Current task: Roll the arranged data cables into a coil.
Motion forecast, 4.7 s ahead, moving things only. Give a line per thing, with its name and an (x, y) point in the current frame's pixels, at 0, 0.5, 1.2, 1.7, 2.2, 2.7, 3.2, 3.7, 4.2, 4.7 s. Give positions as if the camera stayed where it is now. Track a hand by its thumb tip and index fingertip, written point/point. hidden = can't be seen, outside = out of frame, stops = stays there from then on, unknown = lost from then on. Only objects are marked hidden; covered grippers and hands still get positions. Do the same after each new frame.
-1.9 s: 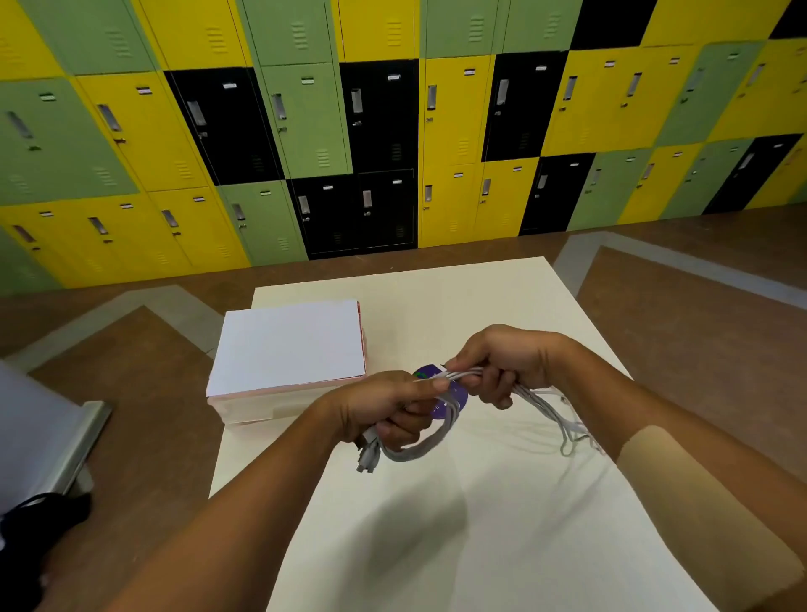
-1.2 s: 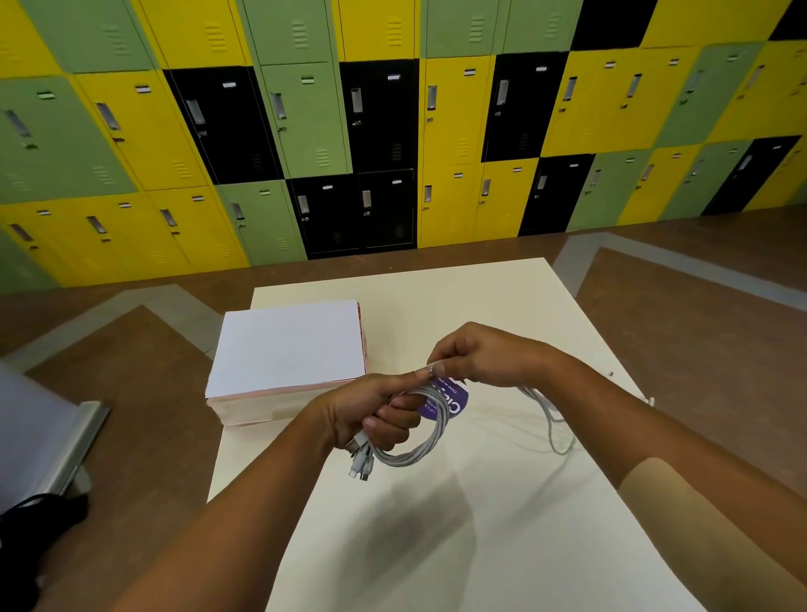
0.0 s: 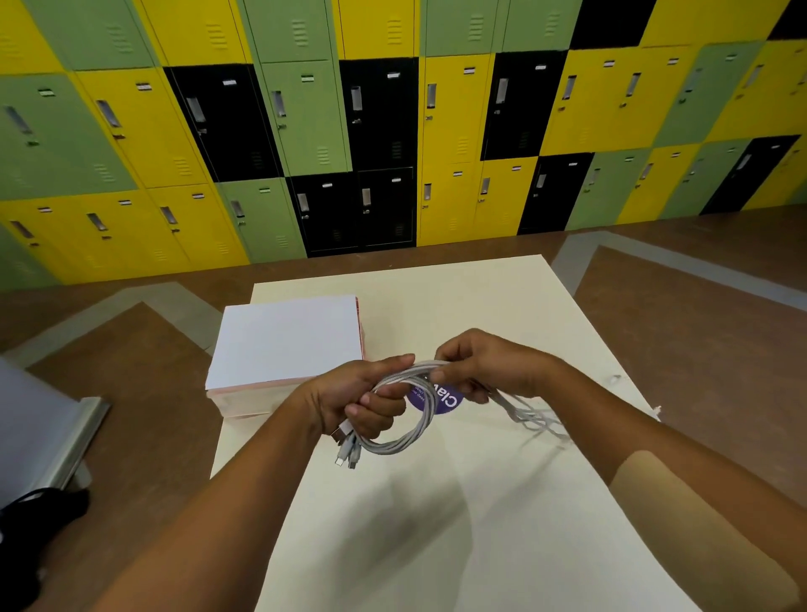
bundle of white data cables: (426, 404) (433, 399) (426, 394) (429, 389) (428, 373) (425, 362) (433, 356) (434, 353) (431, 346) (429, 348)
left hand: (416, 362)/(383, 395) (415, 347)/(392, 392) (412, 358)/(376, 387) (406, 341)/(382, 382) (401, 324)/(375, 360) (394, 314)/(370, 352) (391, 306)/(383, 344) (389, 284)/(380, 323) (380, 282)/(382, 317) (379, 283)/(370, 324)
right hand: (429, 373)/(442, 384) (428, 349)/(443, 368) (444, 363)/(448, 389) (434, 349)/(441, 367) (429, 346)/(425, 370) (440, 354)/(438, 371) (439, 356)/(437, 342) (433, 369)/(434, 400) (438, 366)/(444, 372) (442, 374)/(431, 381)

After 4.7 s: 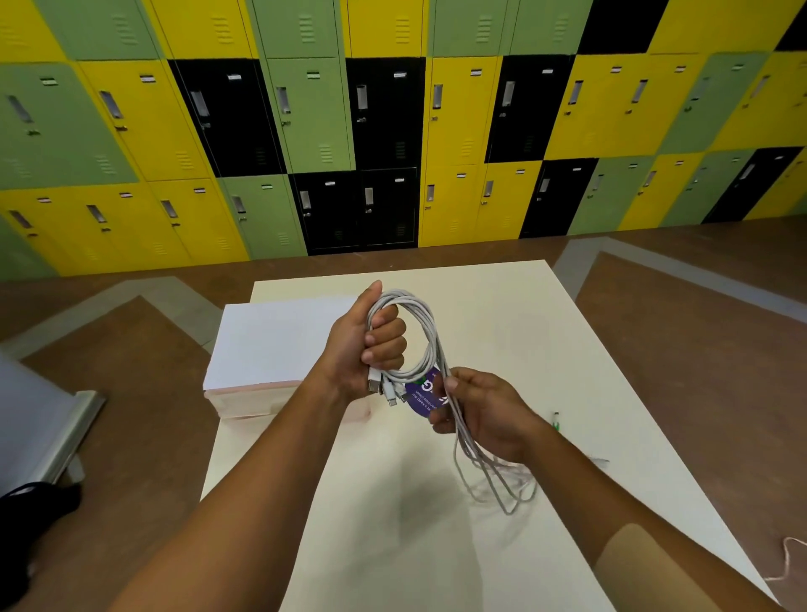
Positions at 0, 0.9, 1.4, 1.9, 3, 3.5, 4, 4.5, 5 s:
bundle of white data cables: (432, 355) (438, 345) (425, 349) (422, 376) (429, 413) (457, 442) (455, 454) (461, 431) (454, 428)
left hand: (384, 287)/(374, 328) (384, 276)/(390, 315) (361, 287)/(393, 321) (396, 301)/(413, 333) (445, 328)/(457, 410) (487, 389)/(460, 438) (473, 444)/(467, 451) (457, 356)/(429, 405) (452, 372)/(413, 405)
right hand: (444, 380)/(433, 388) (453, 376)/(462, 373) (441, 409)/(439, 368) (440, 421)/(431, 395) (446, 408)/(440, 390) (460, 401)/(448, 397) (467, 418)/(484, 440) (445, 364)/(443, 371) (461, 375)/(473, 399)

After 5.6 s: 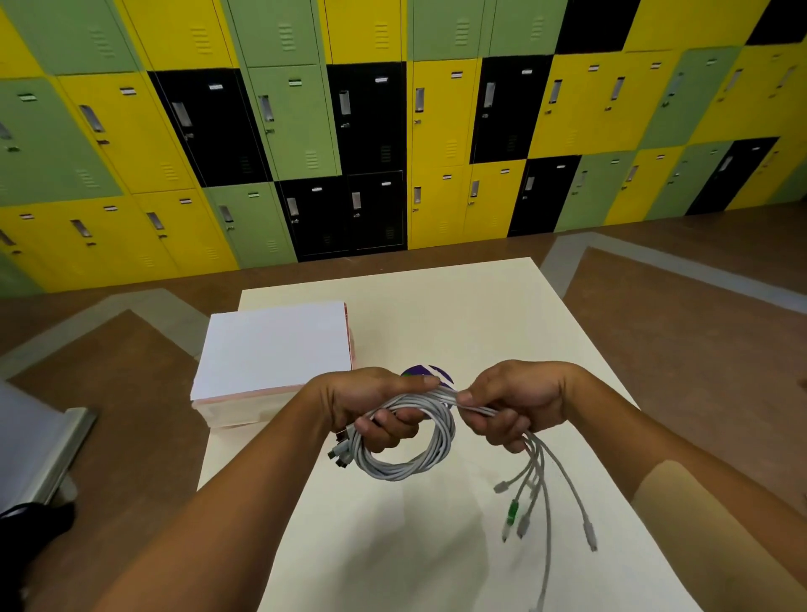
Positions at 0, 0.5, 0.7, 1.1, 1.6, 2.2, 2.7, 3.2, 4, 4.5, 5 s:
bundle of white data cables: (443, 427) (443, 395) (444, 394) (438, 376) (439, 369) (431, 359) (429, 346) (423, 345) (450, 347) (440, 344) (431, 332)
left hand: (439, 383)/(402, 415) (422, 340)/(398, 384) (419, 331)/(399, 377) (406, 319)/(387, 360) (402, 310)/(406, 351) (387, 300)/(385, 340) (375, 282)/(376, 320) (371, 290)/(375, 325) (392, 283)/(401, 317) (381, 284)/(389, 315) (371, 278)/(378, 311)
right hand: (454, 400)/(478, 424) (438, 362)/(452, 363) (440, 362)/(446, 355) (450, 323)/(426, 360) (427, 339)/(430, 346) (440, 339)/(424, 353) (454, 361)/(457, 393) (457, 370)/(456, 396) (462, 369)/(462, 391) (460, 383)/(451, 399) (467, 367)/(463, 384)

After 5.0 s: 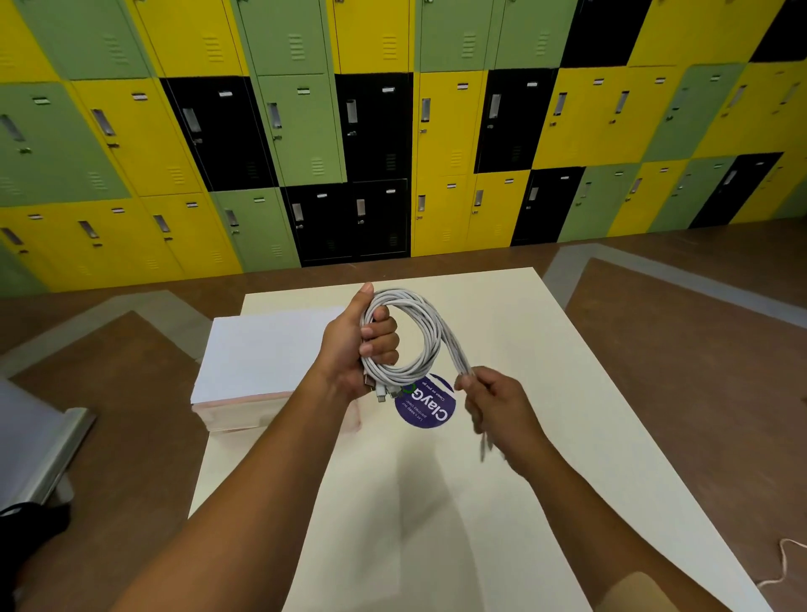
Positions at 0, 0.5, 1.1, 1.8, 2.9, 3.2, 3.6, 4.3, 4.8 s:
bundle of white data cables: (431, 341) (439, 344) (438, 346) (434, 346) (434, 349) (436, 347) (442, 353) (455, 366) (453, 365)
left hand: (373, 285)/(379, 318) (380, 292)/(387, 324) (379, 289)/(385, 321) (377, 298)/(383, 328) (369, 299)/(378, 330) (368, 295)/(376, 327) (378, 307)/(385, 339) (397, 313)/(402, 346) (395, 323)/(399, 356)
right hand: (466, 377)/(463, 393) (460, 388)/(467, 407) (458, 381)/(445, 397) (461, 385)/(449, 392) (456, 382)/(447, 400) (447, 389)/(438, 408) (460, 389)/(462, 407) (461, 396)/(470, 408) (481, 377)/(478, 375)

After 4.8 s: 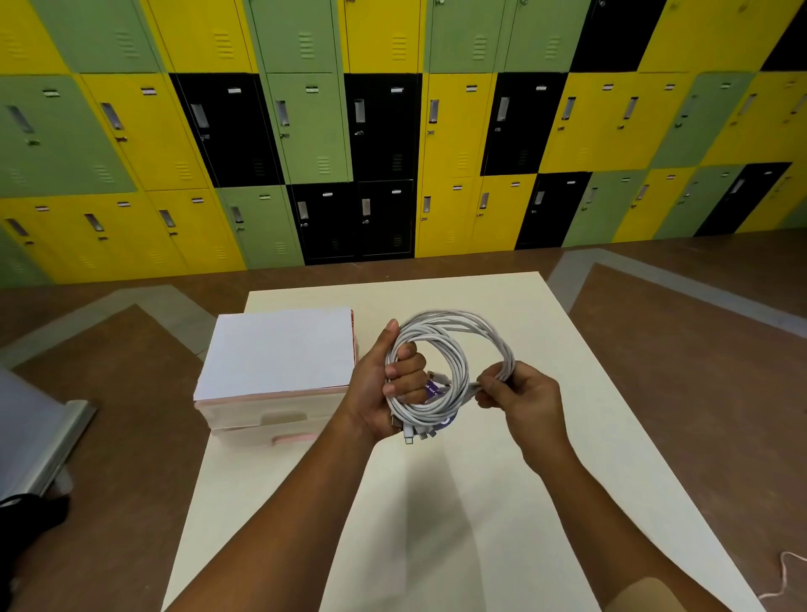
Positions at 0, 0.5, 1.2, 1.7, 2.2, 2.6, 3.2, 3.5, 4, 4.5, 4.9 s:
bundle of white data cables: (459, 370) (460, 365) (472, 375) (466, 378) (467, 368) (464, 375) (458, 378) (456, 377) (413, 375) (438, 375) (450, 373)
left hand: (401, 326)/(405, 359) (414, 325)/(413, 360) (445, 345)/(436, 384) (439, 342)/(421, 391) (434, 325)/(435, 367) (438, 326)/(431, 371) (430, 325)/(426, 370) (442, 331)/(438, 369) (404, 323)/(409, 359) (411, 315)/(413, 356) (429, 325)/(426, 366)
right hand: (486, 382)/(484, 380) (509, 358)/(505, 355) (494, 353)/(486, 349) (464, 367)/(454, 360) (471, 354)/(442, 354) (459, 381)/(451, 382) (428, 394)/(417, 390) (434, 404)/(424, 397) (412, 431)/(419, 454) (442, 457)/(443, 449) (440, 377)/(445, 391)

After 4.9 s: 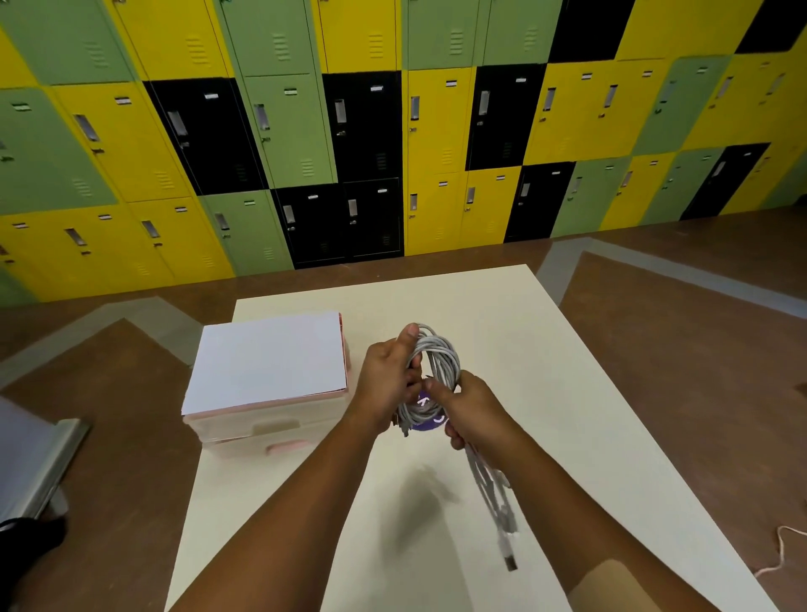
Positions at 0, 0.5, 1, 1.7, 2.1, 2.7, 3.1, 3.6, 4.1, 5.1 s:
bundle of white data cables: (439, 372) (422, 376) (442, 377) (435, 364) (438, 359) (425, 361) (429, 364) (433, 357) (422, 353) (418, 353)
left hand: (415, 325)/(415, 367) (391, 331)/(395, 372) (404, 334)/(408, 372) (424, 353)/(429, 354) (425, 349)/(429, 363) (401, 343)/(397, 354) (396, 343)/(394, 360) (402, 336)/(393, 349) (379, 325)/(379, 345) (387, 335)/(379, 361)
right hand: (429, 377)/(435, 390) (434, 382)/(440, 409) (441, 376)/(451, 394) (462, 352)/(471, 363) (467, 345)/(479, 350) (444, 358)/(442, 355) (450, 373)/(464, 400) (471, 357)/(472, 378) (466, 388)/(466, 409) (475, 381)/(464, 395)

